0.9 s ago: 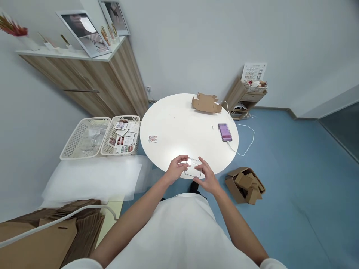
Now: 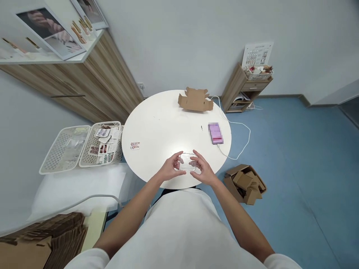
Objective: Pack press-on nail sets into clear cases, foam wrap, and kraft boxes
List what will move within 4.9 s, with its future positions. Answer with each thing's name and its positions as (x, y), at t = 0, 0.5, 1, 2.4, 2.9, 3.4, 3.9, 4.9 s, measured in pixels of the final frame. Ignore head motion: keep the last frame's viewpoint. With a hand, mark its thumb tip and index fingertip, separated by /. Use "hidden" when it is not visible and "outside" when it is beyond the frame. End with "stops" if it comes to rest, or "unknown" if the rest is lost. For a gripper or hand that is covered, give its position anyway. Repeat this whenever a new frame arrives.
clear plastic case: (187, 162) (178, 160) (179, 159) (186, 155) (186, 155) (185, 156) (185, 148) (185, 147)
left hand: (186, 173)/(184, 152) (175, 171)/(175, 153) (177, 169)/(174, 151) (181, 159)/(182, 159) (182, 158)/(183, 160) (182, 163)/(178, 160) (182, 158)/(179, 153) (146, 165)/(145, 164)
right hand: (191, 174)/(190, 158) (179, 169)/(180, 156) (184, 153)/(181, 150) (195, 155)/(195, 153) (191, 162)/(192, 157) (191, 164)/(192, 159) (191, 158)/(193, 151) (190, 165)/(189, 162)

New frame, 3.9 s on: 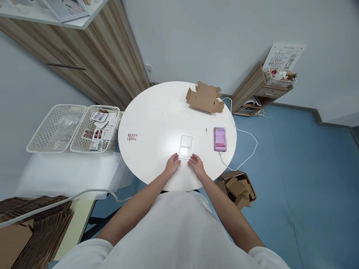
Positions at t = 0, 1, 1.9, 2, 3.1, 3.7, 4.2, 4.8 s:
card of pink press-on nails: (132, 137) (132, 137) (132, 138) (132, 138) (184, 153) stops
left hand: (180, 161)/(177, 153) (141, 161)/(140, 160) (128, 144)/(129, 134) (128, 144)/(129, 134) (179, 160)/(182, 148) (179, 160)/(182, 148) (180, 160)/(181, 147) (178, 159)/(178, 152)
right hand: (189, 162)/(192, 155) (187, 171)/(187, 166) (138, 144)/(139, 134) (138, 144)/(140, 135) (187, 161)/(189, 149) stops

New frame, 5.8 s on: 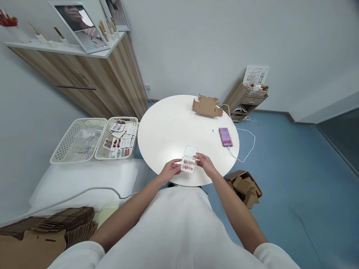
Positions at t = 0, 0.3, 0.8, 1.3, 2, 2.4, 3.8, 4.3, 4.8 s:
clear plastic case: (189, 162) (188, 162) (187, 164) (192, 164) (204, 159) (205, 157) (158, 151) (151, 148) (149, 143)
card of pink press-on nails: (188, 164) (188, 165) (187, 164) (192, 164) (204, 159) (205, 157) (158, 151) (150, 148) (149, 143)
left hand: (182, 168)/(182, 161) (181, 168)/(181, 163) (181, 166)/(183, 163) (185, 169)/(186, 166) (200, 163)/(198, 168) (201, 161)/(199, 164) (156, 158)/(152, 148) (149, 156)/(144, 147) (148, 154)/(143, 147)
right hand: (199, 155)/(195, 154) (196, 154)/(195, 151) (196, 163)/(195, 160) (197, 169)/(199, 164) (211, 162)/(210, 160) (211, 160)/(210, 158) (162, 157)/(163, 145) (154, 154)/(157, 143) (151, 151)/(156, 144)

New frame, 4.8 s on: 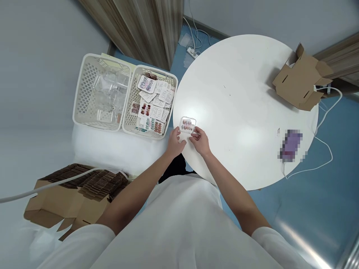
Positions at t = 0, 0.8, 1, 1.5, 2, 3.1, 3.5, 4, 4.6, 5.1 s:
white foam sheet: (115, 151) (115, 151) (115, 151) (115, 151) (115, 151) (115, 151) (115, 151) (114, 148) (99, 158) (128, 172)
left hand: (184, 141)/(179, 127) (184, 140)/(179, 125) (185, 140)/(179, 126) (187, 145)/(179, 133) (190, 178)/(183, 167) (135, 209)/(131, 198) (132, 188)/(127, 179) (134, 176)/(121, 173) (110, 181)/(115, 175) (134, 207)/(132, 196)
right hand: (190, 138)/(195, 127) (189, 136)/(196, 123) (189, 142)/(197, 126) (200, 157)/(204, 143) (208, 174)/(204, 165) (141, 195)/(140, 185) (137, 179)/(135, 170) (134, 170)/(122, 173) (127, 185)/(124, 188) (152, 170)/(155, 158)

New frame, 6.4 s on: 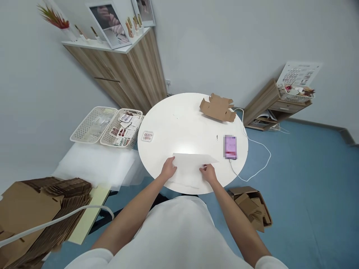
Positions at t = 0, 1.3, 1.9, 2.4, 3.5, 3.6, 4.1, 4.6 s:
clear plastic case: (148, 137) (148, 137) (148, 137) (147, 138) (187, 164) stops
card of pink press-on nails: (148, 137) (148, 137) (148, 137) (146, 138) (187, 166) stops
white foam sheet: (190, 169) (187, 156) (189, 155) (189, 155) (189, 155) (189, 155) (188, 157) (185, 161)
left hand: (176, 168)/(176, 159) (179, 173)/(176, 163) (159, 156)/(154, 148) (145, 145)/(142, 138) (179, 172)/(181, 165) (178, 172)/(180, 165) (174, 180)/(177, 175) (169, 178)/(172, 180)
right hand: (201, 169)/(202, 169) (194, 173)/(194, 162) (187, 159)/(190, 151) (148, 145)/(152, 137) (193, 175)/(192, 166) (193, 176)/(192, 167) (189, 178)/(188, 178) (189, 182)/(188, 184)

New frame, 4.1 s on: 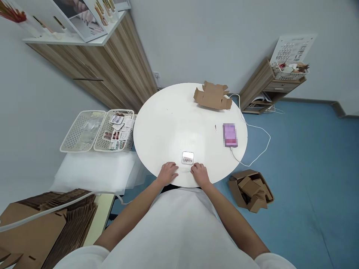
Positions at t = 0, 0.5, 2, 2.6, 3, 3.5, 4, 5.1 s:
clear plastic case: (188, 158) (188, 158) (190, 165) (185, 180) (184, 171) (184, 165) (184, 169) (189, 162)
white foam sheet: (188, 150) (186, 155) (190, 152) (186, 163) (186, 158) (188, 158) stops
left hand: (177, 174)/(179, 169) (172, 173)/(176, 175) (181, 173)/(184, 168) (180, 184)/(182, 179) (181, 175)/(182, 172) (180, 167)/(181, 161) (179, 176)/(183, 169) (183, 176)/(188, 166)
right hand: (193, 171)/(191, 170) (192, 175)/(192, 177) (192, 173)/(194, 166) (186, 186)/(187, 181) (188, 173)/(188, 171) (190, 166)/(190, 163) (187, 178)/(187, 171) (195, 168)/(201, 160)

